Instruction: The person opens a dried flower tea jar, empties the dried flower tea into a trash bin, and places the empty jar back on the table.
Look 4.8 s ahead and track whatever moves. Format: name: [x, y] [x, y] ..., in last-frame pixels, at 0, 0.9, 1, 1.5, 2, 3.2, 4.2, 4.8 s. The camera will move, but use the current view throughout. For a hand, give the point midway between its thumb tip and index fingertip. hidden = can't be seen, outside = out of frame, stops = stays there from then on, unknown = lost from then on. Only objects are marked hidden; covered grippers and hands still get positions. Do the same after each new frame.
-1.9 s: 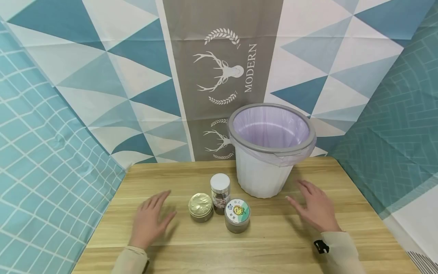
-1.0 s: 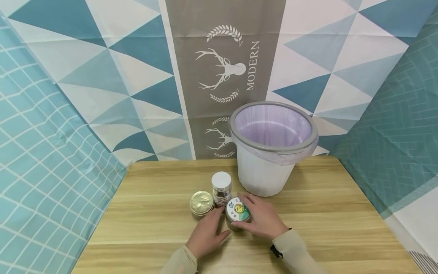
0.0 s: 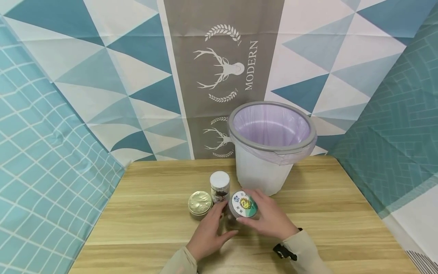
jar lid with cartoon label and white underside: [244, 204] [250, 203] [251, 205] [252, 207] [252, 207] [251, 208] stops
left hand: [230, 217] [236, 213] [237, 215] [238, 218] stops
right hand: [236, 206] [238, 202] [239, 203] [240, 207] [239, 207] [243, 209] stops

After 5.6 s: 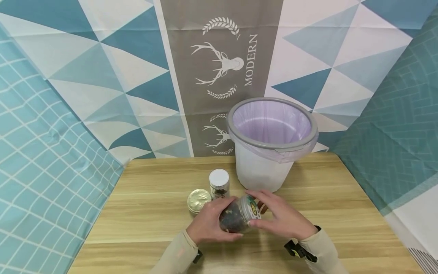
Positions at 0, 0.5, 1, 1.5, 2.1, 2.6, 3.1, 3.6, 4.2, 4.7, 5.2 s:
jar lid with cartoon label and white underside: [253, 210] [253, 210] [254, 212] [254, 211] [255, 214] [256, 213] [261, 210] [270, 205] [274, 206] [269, 208] [267, 214]
right hand: [244, 209] [244, 210] [243, 212] [243, 210] [244, 217] [246, 216] [254, 211] [264, 206] [265, 207] [260, 208] [258, 214]

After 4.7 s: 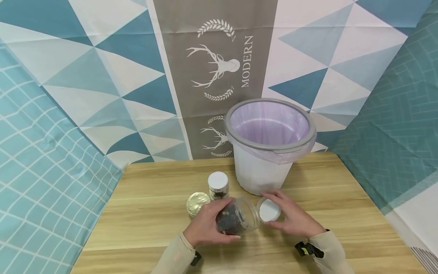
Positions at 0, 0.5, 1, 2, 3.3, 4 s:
clear plastic tea jar: [237, 217] [237, 217] [237, 216] [234, 212] [214, 134] [223, 102]
jar lid with cartoon label and white underside: [269, 210] [267, 216] stops
dark dried flower tea: [229, 220] [229, 220] [228, 219] [226, 216] [207, 141] [215, 109]
left hand: [236, 222] [236, 221] [235, 220] [233, 216] [211, 137] [219, 103]
right hand: [259, 210] [258, 216] [260, 219] [258, 215] [271, 144] [272, 149]

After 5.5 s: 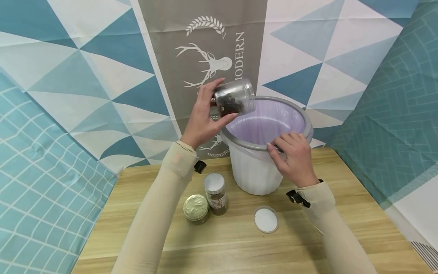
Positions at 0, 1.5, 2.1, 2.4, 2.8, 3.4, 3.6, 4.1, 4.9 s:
dark dried flower tea: [229, 104] [233, 104] [234, 105] [235, 103] [235, 104] [235, 105] [237, 106] [245, 115] [238, 112]

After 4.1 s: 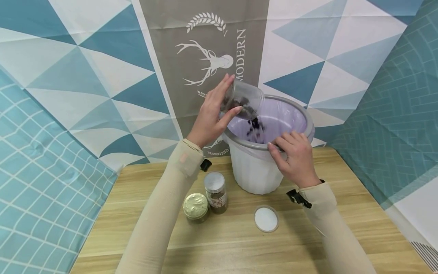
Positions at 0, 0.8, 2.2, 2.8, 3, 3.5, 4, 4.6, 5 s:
clear plastic tea jar: [243, 100] [243, 100] [245, 101] [243, 103] [242, 107] [238, 111] [250, 137] [260, 154] [274, 163]
left hand: [233, 92] [235, 91] [241, 92] [238, 101] [235, 106] [230, 111] [237, 140] [249, 159] [265, 167]
right hand: [268, 148] [267, 147] [268, 147] [267, 148] [268, 148] [266, 144] [267, 136] [272, 149] [285, 160]

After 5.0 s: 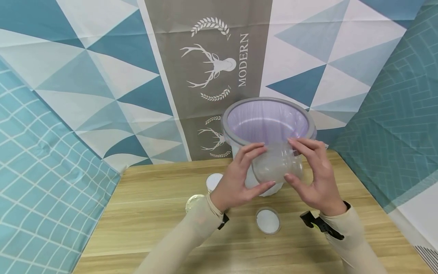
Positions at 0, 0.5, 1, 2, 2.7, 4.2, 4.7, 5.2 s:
clear plastic tea jar: [276, 163] [298, 172] [314, 178] [307, 189] [301, 199] stops
left hand: [267, 168] [289, 180] [302, 187] [294, 196] [289, 207] [216, 188] [207, 187] [214, 193]
right hand: [287, 160] [304, 169] [315, 173] [300, 184] [291, 195] [242, 191] [210, 182] [207, 187]

